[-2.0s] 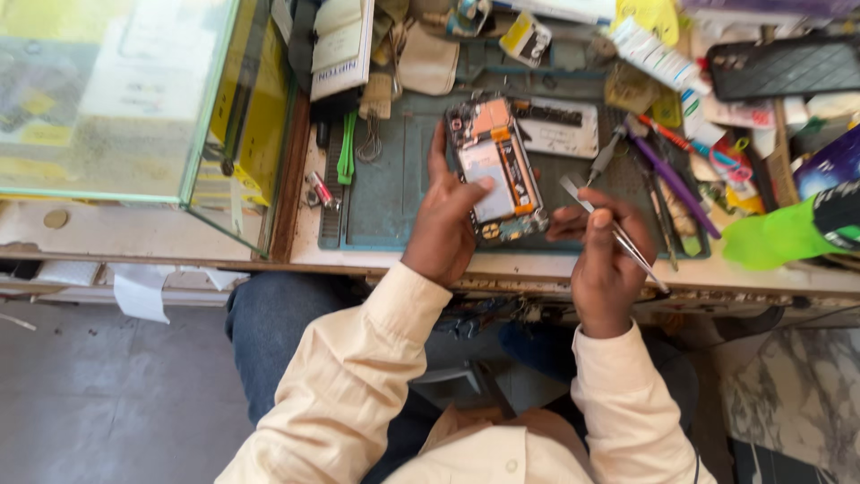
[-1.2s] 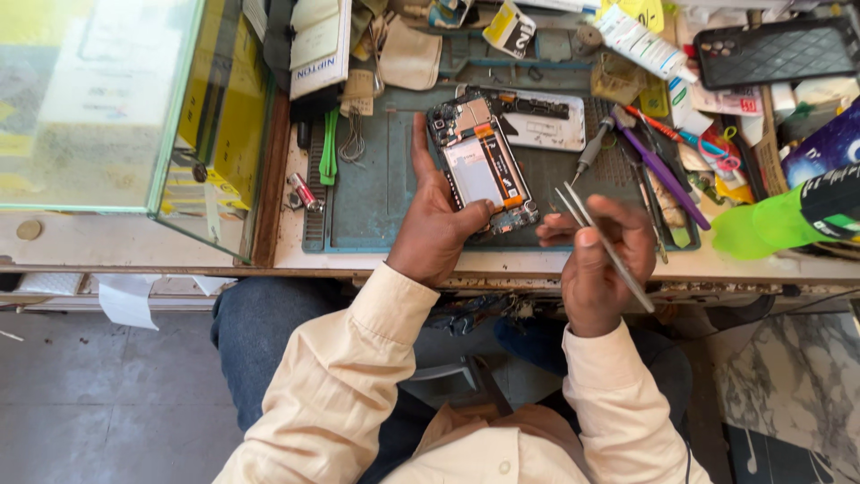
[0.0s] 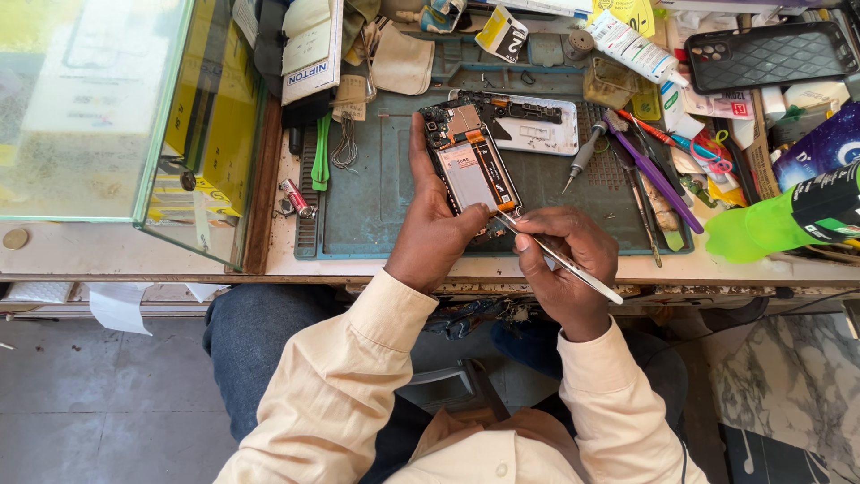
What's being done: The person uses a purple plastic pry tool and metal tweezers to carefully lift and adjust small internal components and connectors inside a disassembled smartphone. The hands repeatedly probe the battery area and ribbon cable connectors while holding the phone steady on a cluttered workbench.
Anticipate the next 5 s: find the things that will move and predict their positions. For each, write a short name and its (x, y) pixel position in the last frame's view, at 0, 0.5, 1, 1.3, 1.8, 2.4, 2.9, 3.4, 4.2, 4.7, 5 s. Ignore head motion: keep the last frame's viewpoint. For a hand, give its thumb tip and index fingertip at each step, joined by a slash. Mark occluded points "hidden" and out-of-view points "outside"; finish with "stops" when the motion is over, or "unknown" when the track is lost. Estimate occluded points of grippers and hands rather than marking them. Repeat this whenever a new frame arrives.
metal tweezers: (560, 258) (565, 255) (569, 252) (568, 251) (567, 252) (556, 260) (555, 257) (558, 258) (574, 258) (700, 219) (636, 190)
left hand: (486, 211)/(413, 114) (486, 211)/(424, 113) (485, 213)/(431, 113) (486, 213)/(432, 114) (486, 212)/(428, 112) (486, 213)/(425, 113) (483, 214)/(422, 115) (489, 214)/(422, 114) (493, 214)/(425, 112) (496, 204)/(417, 117) (494, 192)/(411, 117)
right hand: (518, 237)/(525, 228) (522, 235)/(527, 225) (528, 233)/(531, 224) (527, 231)/(530, 223) (527, 232)/(531, 223) (518, 240)/(521, 231) (515, 239)/(519, 228) (518, 240)/(521, 229) (532, 233)/(539, 225) (692, 182)/(659, 212) (618, 187)/(642, 179)

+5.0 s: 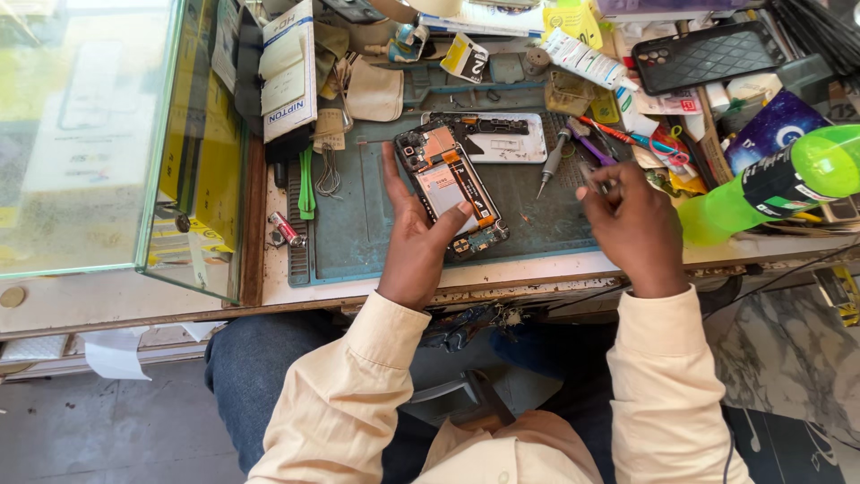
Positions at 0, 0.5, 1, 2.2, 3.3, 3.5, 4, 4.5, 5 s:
disassembled smartphone with exposed internals: (450, 190) (457, 195) (433, 187) (469, 195) (465, 200) (464, 200) (468, 204) stops
left hand: (464, 208)/(382, 146) (458, 205)/(385, 140) (430, 208)/(358, 148) (444, 203)/(431, 180) (448, 209)/(432, 178) (446, 211)/(429, 181) (450, 213)/(436, 188) stops
right hand: (582, 191)/(602, 181) (580, 211)/(584, 204) (465, 255)/(471, 246) (535, 204)/(531, 184) (513, 214)/(523, 186) (518, 213)/(523, 186) (524, 216)/(525, 207) (531, 219)/(527, 200) (528, 218)/(524, 196)

